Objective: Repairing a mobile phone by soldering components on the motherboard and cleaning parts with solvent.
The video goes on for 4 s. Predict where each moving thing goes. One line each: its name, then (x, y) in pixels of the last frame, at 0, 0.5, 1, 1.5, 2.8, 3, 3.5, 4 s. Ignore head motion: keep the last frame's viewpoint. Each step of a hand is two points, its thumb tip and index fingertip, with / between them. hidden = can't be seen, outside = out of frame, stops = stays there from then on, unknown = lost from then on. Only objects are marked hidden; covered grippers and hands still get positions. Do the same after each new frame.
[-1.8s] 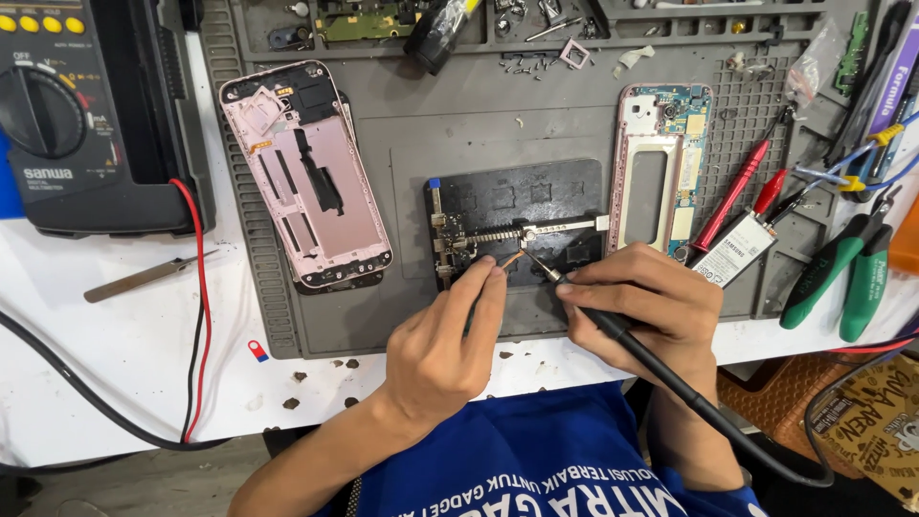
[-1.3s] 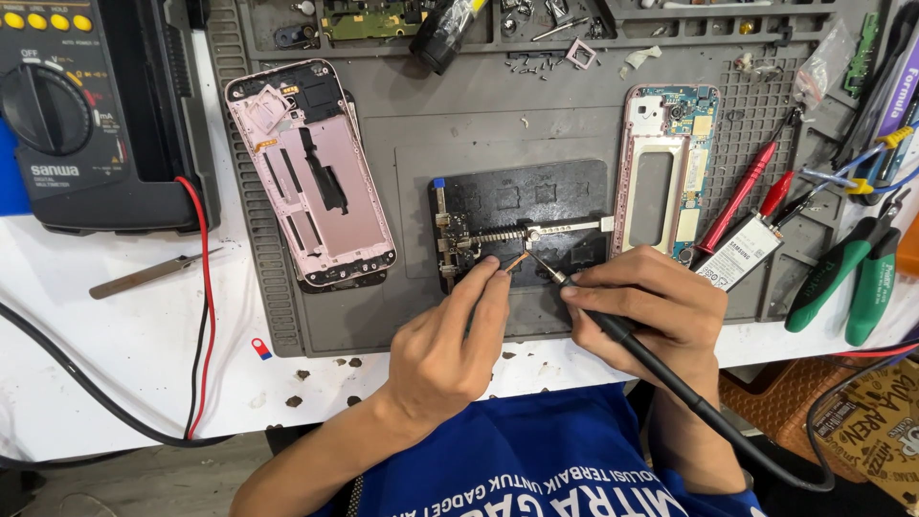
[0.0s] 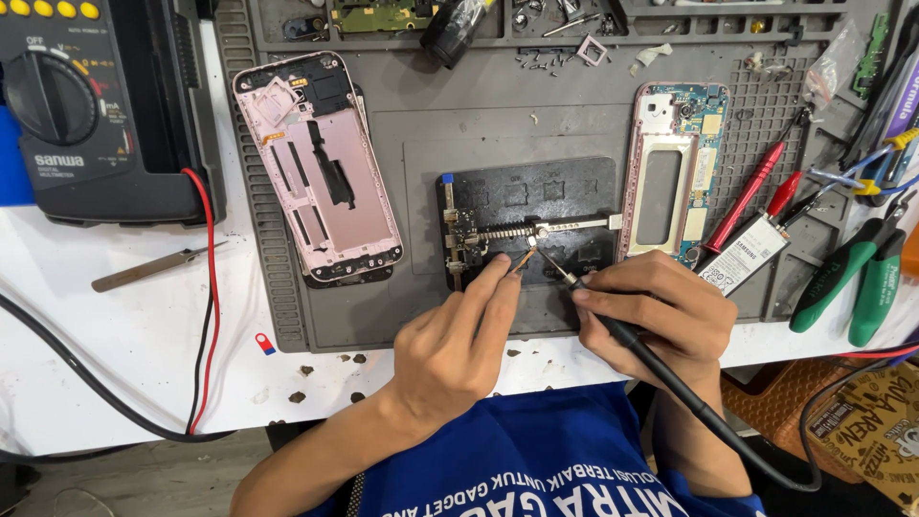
black soldering iron: (648, 358) (650, 352) (658, 347) (661, 341) (668, 344) (667, 346) stops
blue spool of copper desoldering wick: (514, 274) (514, 275) (503, 318) (506, 319) (504, 328) (504, 328) (501, 332) (495, 335)
left hand: (495, 284)/(511, 282) (494, 286)/(513, 282) (504, 282)/(509, 288) (498, 286)/(512, 293) (501, 301)/(514, 293) (496, 296)/(513, 295) (502, 304)/(517, 296) (520, 300)/(512, 294)
right hand: (577, 298)/(579, 311) (571, 294)/(573, 304) (569, 293)/(564, 287) (572, 289)/(570, 281) (580, 285)/(578, 279) (578, 288)/(575, 285) (576, 289)/(576, 286) (586, 289)/(591, 290)

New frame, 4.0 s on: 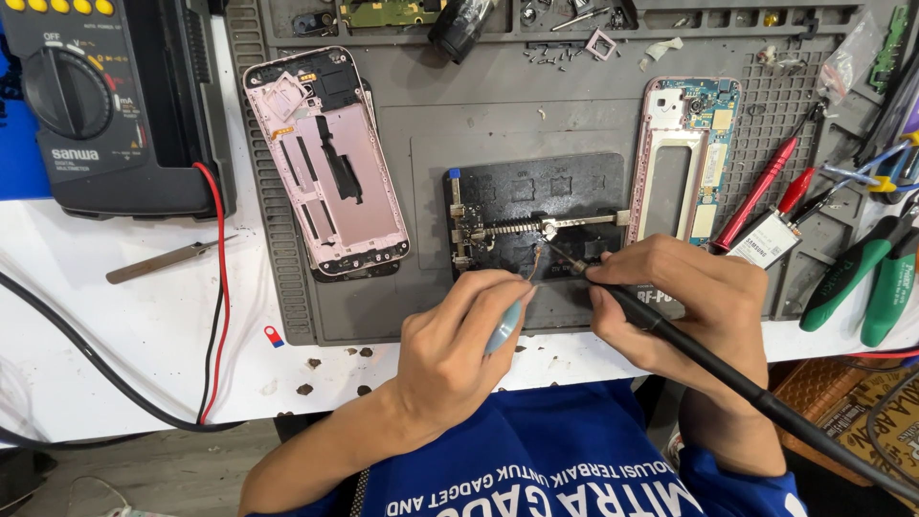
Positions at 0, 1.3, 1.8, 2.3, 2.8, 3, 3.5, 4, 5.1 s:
blue spool of copper desoldering wick: (503, 327) (514, 317) (515, 320) (516, 323) (517, 328) (518, 329) (517, 331) (520, 330) (524, 320)
left hand: (527, 293)/(519, 286) (525, 283)/(536, 272) (523, 283)/(534, 274) (536, 284)/(535, 280) (525, 291)/(534, 286) (510, 292)/(534, 286) (502, 295)/(530, 286) (511, 289)/(529, 287) (509, 277)/(527, 274)

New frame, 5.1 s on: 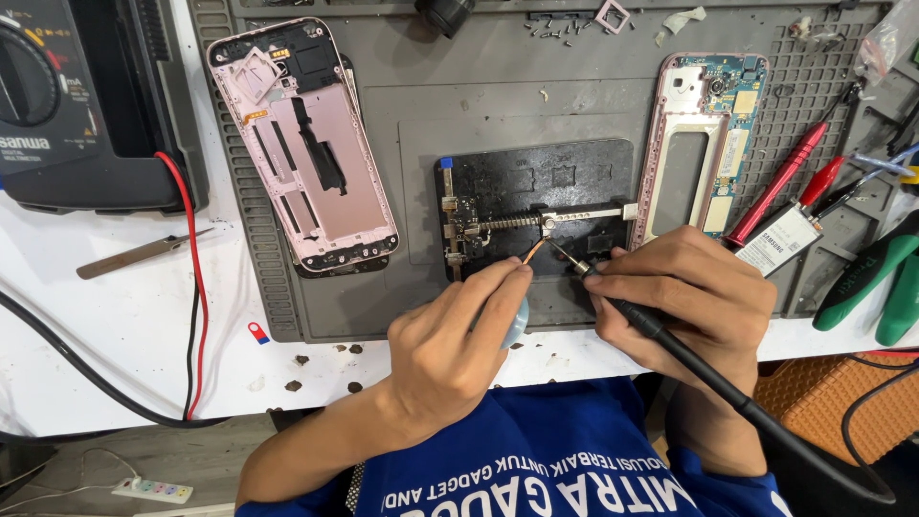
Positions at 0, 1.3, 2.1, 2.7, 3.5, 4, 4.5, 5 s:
black soldering iron: (675, 346) (695, 323) (698, 325) (695, 329) (704, 318) (704, 321) (674, 319) (691, 335)
blue spool of copper desoldering wick: (515, 322) (506, 310) (511, 308) (511, 310) (504, 305) (504, 310) (505, 310) (512, 286)
left hand: (500, 275)/(520, 272) (496, 267)/(505, 262) (514, 269)/(508, 272) (507, 268)/(509, 274) (512, 269)/(503, 269) (509, 271)/(503, 273) (499, 281)/(498, 282) (510, 281)/(513, 274)

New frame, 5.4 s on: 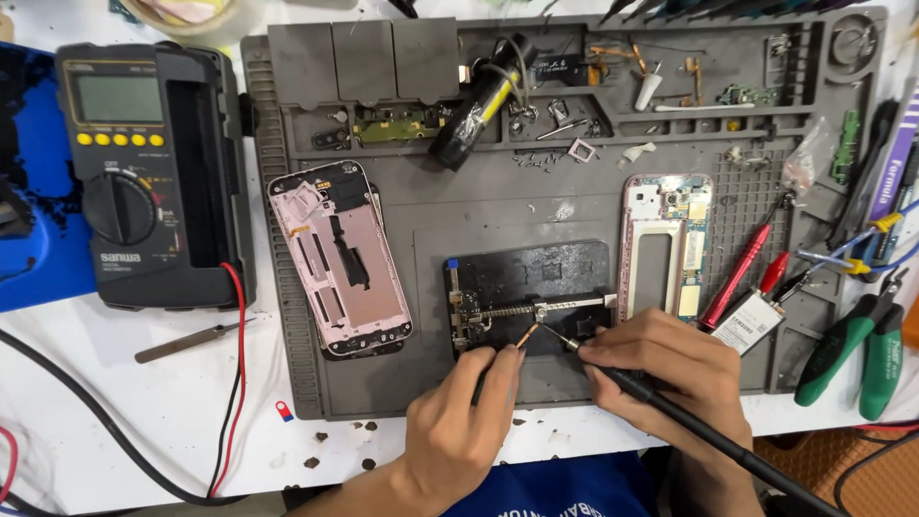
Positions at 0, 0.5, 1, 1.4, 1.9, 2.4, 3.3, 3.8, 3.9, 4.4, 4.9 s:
black soldering iron: (669, 408) (659, 397) (669, 413) (679, 422) (654, 411) (649, 412) (647, 419) (650, 414) (651, 415) (660, 416) (651, 414)
blue spool of copper desoldering wick: (508, 366) (485, 382) (502, 372) (508, 394) (514, 393) (514, 396) (517, 400) (507, 404) stops
left hand: (518, 356)/(508, 355) (515, 356)/(509, 356) (518, 352)/(509, 351) (500, 357)/(511, 354) (495, 355)/(513, 357) (504, 353)/(511, 359) (490, 364)/(516, 364) (520, 373)/(513, 365) stops
right hand: (587, 374)/(583, 359) (581, 370)/(583, 358) (584, 367)/(584, 358) (598, 368)/(603, 370) (573, 359)/(573, 359) (567, 367)/(568, 361) (558, 368)/(563, 363) (559, 372)/(562, 359) (559, 374)/(562, 360) (575, 373)/(578, 367) (571, 371)/(569, 365)

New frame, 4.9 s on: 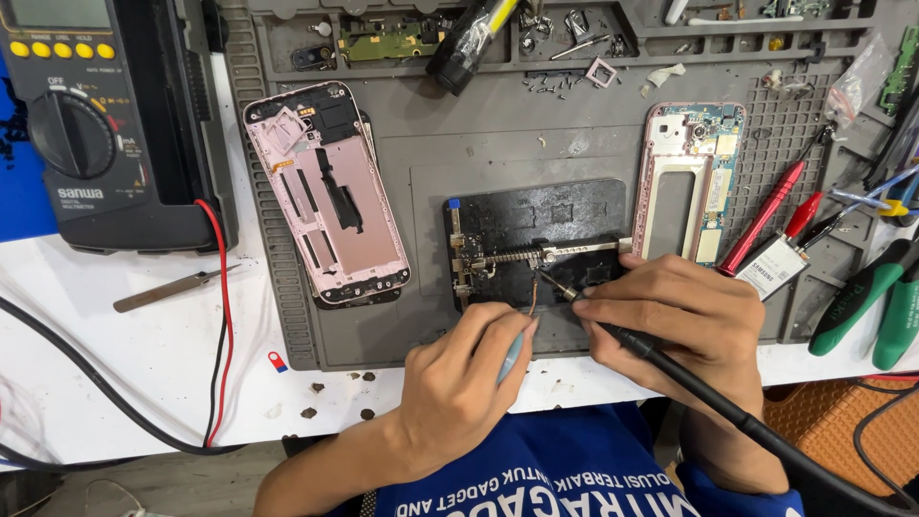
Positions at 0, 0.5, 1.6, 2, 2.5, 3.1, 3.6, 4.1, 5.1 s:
black soldering iron: (669, 365) (669, 359) (711, 374) (690, 373) (687, 376) (746, 438) (756, 461) (731, 412) (731, 418)
blue spool of copper desoldering wick: (510, 358) (507, 359) (522, 365) (542, 371) (541, 377) (537, 376) (532, 374) (533, 380) (292, 360)
left hand: (529, 323)/(519, 323) (527, 320)/(517, 324) (542, 328)/(535, 330) (531, 335)/(547, 337) (568, 344)/(549, 345) (588, 414)/(548, 366) (548, 375)/(546, 349) (574, 367)/(564, 371) (303, 318)/(291, 324)
right hand: (582, 320)/(580, 315) (584, 317)/(577, 309) (629, 332)/(634, 324) (623, 334)/(621, 322) (620, 340)/(619, 321) (697, 440)/(647, 350) (702, 442)/(649, 363) (696, 401)/(636, 340) (696, 369)/(695, 329)

